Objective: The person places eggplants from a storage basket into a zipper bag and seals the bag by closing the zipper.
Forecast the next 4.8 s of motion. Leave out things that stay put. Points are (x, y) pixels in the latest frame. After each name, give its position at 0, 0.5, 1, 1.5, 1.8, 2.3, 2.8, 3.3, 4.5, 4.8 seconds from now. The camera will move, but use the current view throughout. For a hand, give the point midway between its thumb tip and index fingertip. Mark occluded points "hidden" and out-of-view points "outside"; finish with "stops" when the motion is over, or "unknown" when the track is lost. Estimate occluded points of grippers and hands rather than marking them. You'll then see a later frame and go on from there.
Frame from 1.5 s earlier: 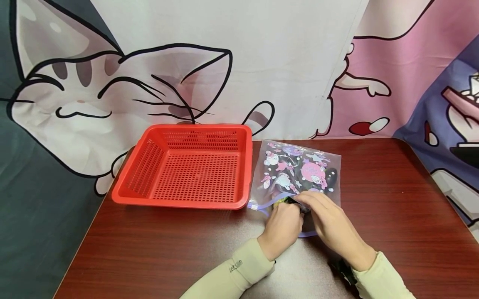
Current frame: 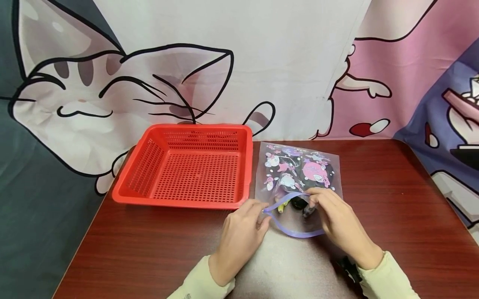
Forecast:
left hand: (269, 214) (261, 212) stops
right hand: (315, 205) (318, 203) (297, 209) (276, 215) (269, 214) (266, 212) (267, 211) (269, 210) (278, 208) (280, 207)

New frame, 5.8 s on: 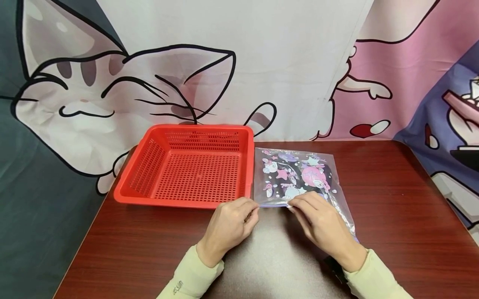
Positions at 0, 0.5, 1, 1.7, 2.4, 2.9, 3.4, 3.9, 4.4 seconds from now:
right hand: (289, 207) (293, 207) (297, 208) (303, 208) (308, 209) (311, 208) (314, 209) (317, 209) (321, 209)

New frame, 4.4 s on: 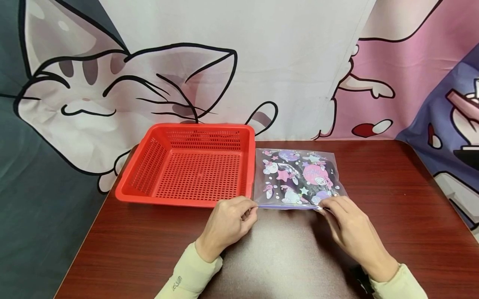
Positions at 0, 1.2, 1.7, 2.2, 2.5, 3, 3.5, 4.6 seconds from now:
right hand: (322, 209) (331, 209) (335, 209) (339, 209) (342, 209) (346, 209) (350, 210) (362, 210)

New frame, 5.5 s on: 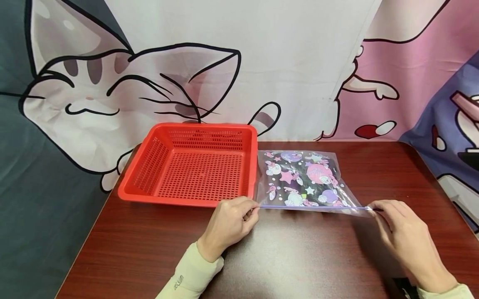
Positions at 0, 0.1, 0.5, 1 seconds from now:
left hand: (257, 211) (257, 211) (258, 216) (253, 230)
right hand: (373, 213) (373, 214) (373, 221) (365, 237)

